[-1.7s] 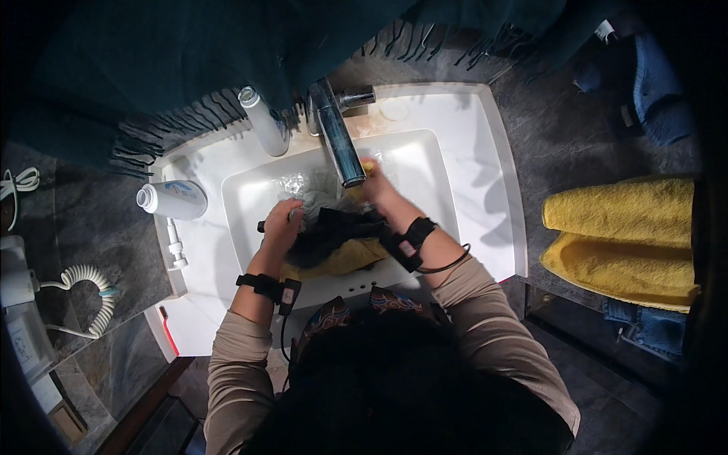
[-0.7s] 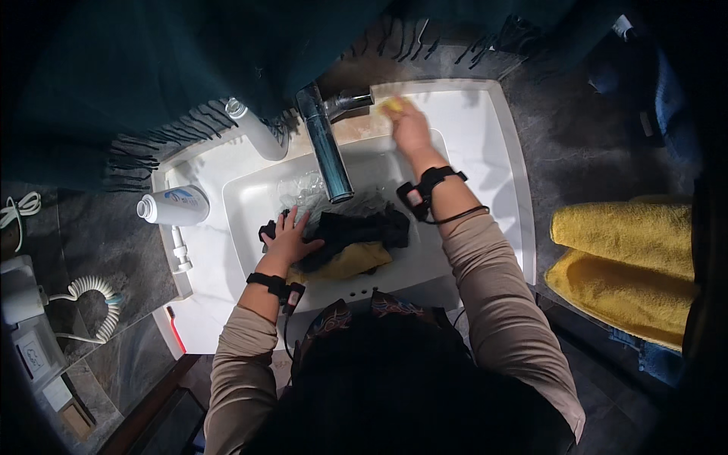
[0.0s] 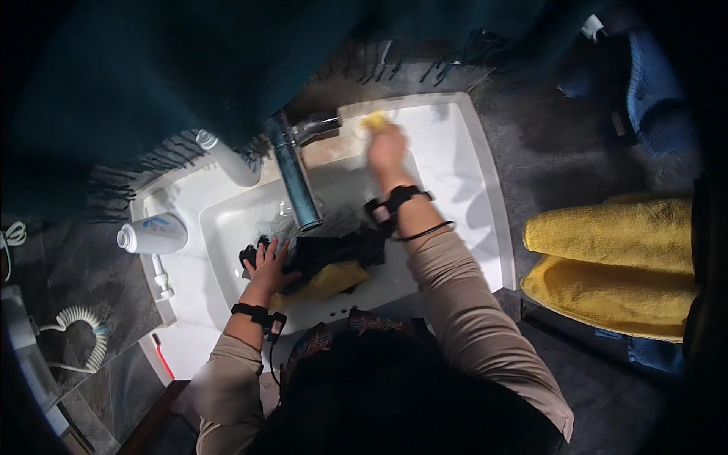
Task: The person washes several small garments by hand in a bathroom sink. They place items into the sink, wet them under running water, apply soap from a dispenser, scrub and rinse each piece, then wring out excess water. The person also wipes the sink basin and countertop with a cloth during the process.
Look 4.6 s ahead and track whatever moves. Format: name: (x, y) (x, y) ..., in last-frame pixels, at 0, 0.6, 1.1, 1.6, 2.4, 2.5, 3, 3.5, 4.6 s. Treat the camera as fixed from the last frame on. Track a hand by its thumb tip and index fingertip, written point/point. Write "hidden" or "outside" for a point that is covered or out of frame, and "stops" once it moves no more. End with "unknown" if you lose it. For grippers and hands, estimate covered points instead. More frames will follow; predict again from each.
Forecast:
small yellow cloth: (375, 121) (364, 122) (407, 116) (447, 104) (365, 116) (361, 102) (419, 96) (444, 97) (468, 124)
right hand: (374, 129)/(367, 121) (370, 133)/(367, 130) (414, 129)/(412, 125) (444, 112)/(444, 106) (370, 123)/(372, 114) (361, 115)/(365, 107) (417, 102)/(419, 99) (445, 105)/(448, 103) (474, 132)/(474, 129)

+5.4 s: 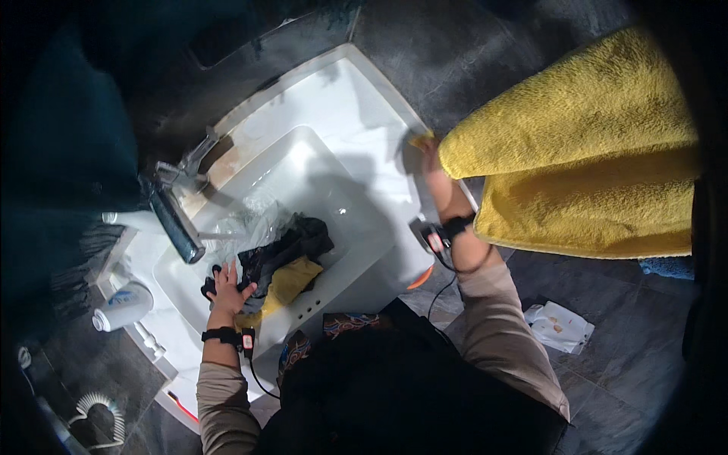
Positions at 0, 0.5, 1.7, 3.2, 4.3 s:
small yellow cloth: (421, 141) (331, 112) (342, 191) (360, 274) (401, 142)
left hand: (256, 288)/(232, 260) (256, 287)/(234, 260) (259, 284)/(237, 256) (247, 276)/(227, 250) (246, 283)/(224, 259)
right hand: (425, 141)/(430, 127) (337, 118)/(340, 116) (354, 188)/(353, 186) (368, 288)/(366, 280) (409, 150)/(407, 143)

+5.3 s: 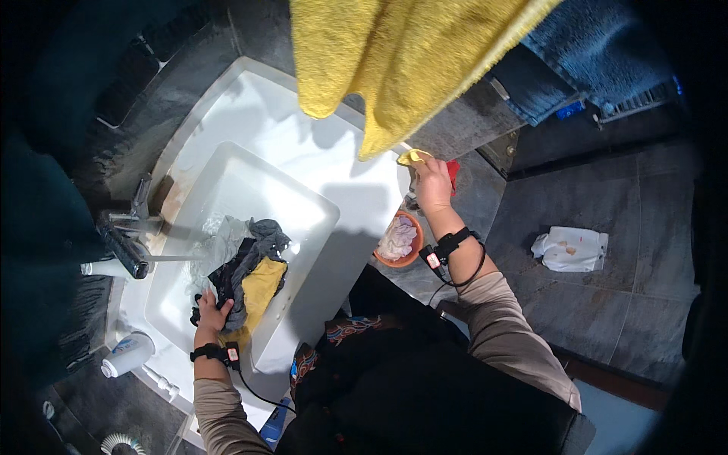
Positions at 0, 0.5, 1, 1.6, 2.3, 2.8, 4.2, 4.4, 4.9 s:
small yellow cloth: (411, 158) (290, 81) (242, 58) (232, 106) (340, 233) (302, 311) (208, 392) stops
white pump head: (164, 384) (164, 384) (164, 384) (164, 384) (164, 384) (164, 384) (164, 384) (164, 384) (160, 362)
left hand: (231, 303)/(208, 287) (240, 306)/(213, 288) (242, 307)/(215, 290) (240, 307)/(214, 289) (234, 299)/(208, 279) (266, 390)/(238, 386) (192, 391)/(174, 394) (186, 381)/(170, 388) (177, 355)/(164, 365)
right hand: (417, 168)/(411, 158) (297, 87)/(294, 85) (247, 66)/(247, 65) (241, 107)/(235, 105) (357, 239)/(348, 237) (323, 306)/(309, 315) (171, 353)/(167, 347) (152, 343)/(135, 315) (146, 356)/(123, 327)

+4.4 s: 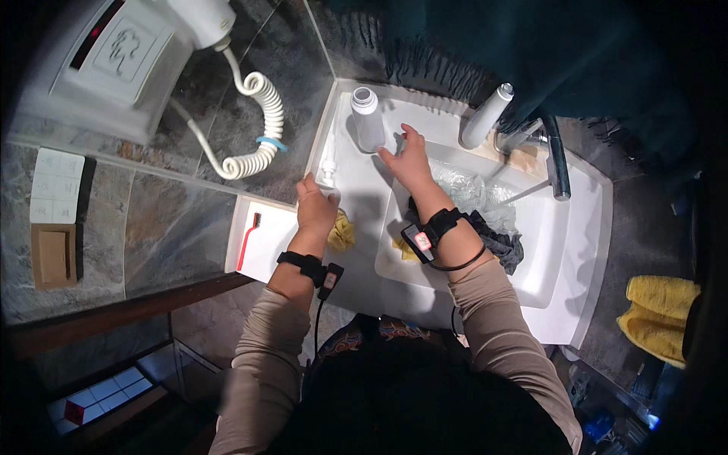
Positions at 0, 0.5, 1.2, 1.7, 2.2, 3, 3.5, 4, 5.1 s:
round white soap bottle: (366, 121) (364, 117) (373, 108) (375, 99) (377, 101) (377, 102) (358, 109) (345, 105) (345, 105)
white pump head: (328, 167) (352, 160) (322, 156) (328, 140) (330, 116) (355, 58) (350, 69) (333, 59) (333, 59)
flat white bottle with blue label: (486, 117) (486, 117) (486, 117) (486, 117) (486, 117) (486, 117) (486, 117) (486, 117) (385, 90)
left hand: (333, 195)/(311, 173) (363, 180)/(338, 162) (333, 186)/(313, 168) (330, 168)/(307, 145) (331, 137)/(310, 121) (370, 74)/(348, 66) (353, 105)/(322, 87) (344, 140)/(333, 129) (306, 225)/(306, 221)
right hand: (381, 151)/(404, 126) (356, 142)/(379, 108) (370, 131)/(388, 105) (379, 124)/(391, 95) (376, 115)/(392, 87) (365, 114)/(386, 89) (347, 123)/(361, 97) (432, 140)/(453, 136) (380, 125)/(407, 109)

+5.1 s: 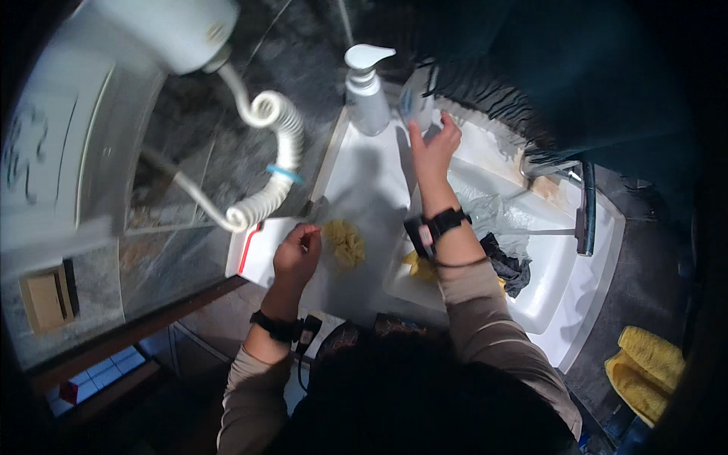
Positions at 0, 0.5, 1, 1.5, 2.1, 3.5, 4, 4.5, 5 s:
small yellow cloth: (344, 243) (332, 242) (320, 241) (287, 222) (248, 259) (316, 259) (356, 286) (396, 305) (456, 309)
red toothbrush: (247, 248) (247, 248) (259, 236) (247, 261) (225, 287) (258, 245) (252, 221) (254, 232) (251, 245)
left hand: (314, 234)/(314, 229) (284, 265)/(285, 258) (259, 250)/(252, 239) (258, 275)/(251, 272) (238, 297)/(233, 298) (258, 258)/(251, 258) (254, 242)/(250, 233) (282, 248)/(279, 243) (365, 268)/(360, 262)
right hand: (404, 132)/(435, 118) (368, 182)/(363, 165) (330, 260)/(315, 243) (299, 232)/(297, 214) (265, 252)/(256, 244) (327, 270)/(317, 260) (363, 306)/(354, 293) (404, 321)/(397, 310) (455, 325)/(456, 311)

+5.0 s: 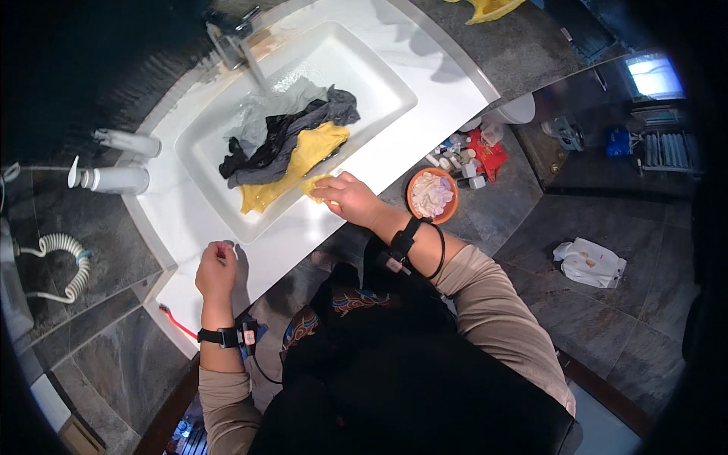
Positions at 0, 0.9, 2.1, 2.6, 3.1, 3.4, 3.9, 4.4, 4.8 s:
small yellow cloth: (315, 187) (429, 53) (188, 237) (183, 137) (206, 87) (201, 84) (220, 73) (212, 86) (161, 160)
left hand: (226, 250)/(223, 251) (248, 254)/(247, 261) (212, 311)/(212, 314) (203, 297)/(203, 298) stops
right hand: (343, 195)/(326, 188) (433, 62)/(428, 53) (202, 230)/(195, 232) (182, 140)/(184, 130) (209, 91)/(211, 86) (199, 94)/(204, 90) (217, 88)/(220, 84) (213, 97)/(217, 93) (172, 169)/(170, 167)

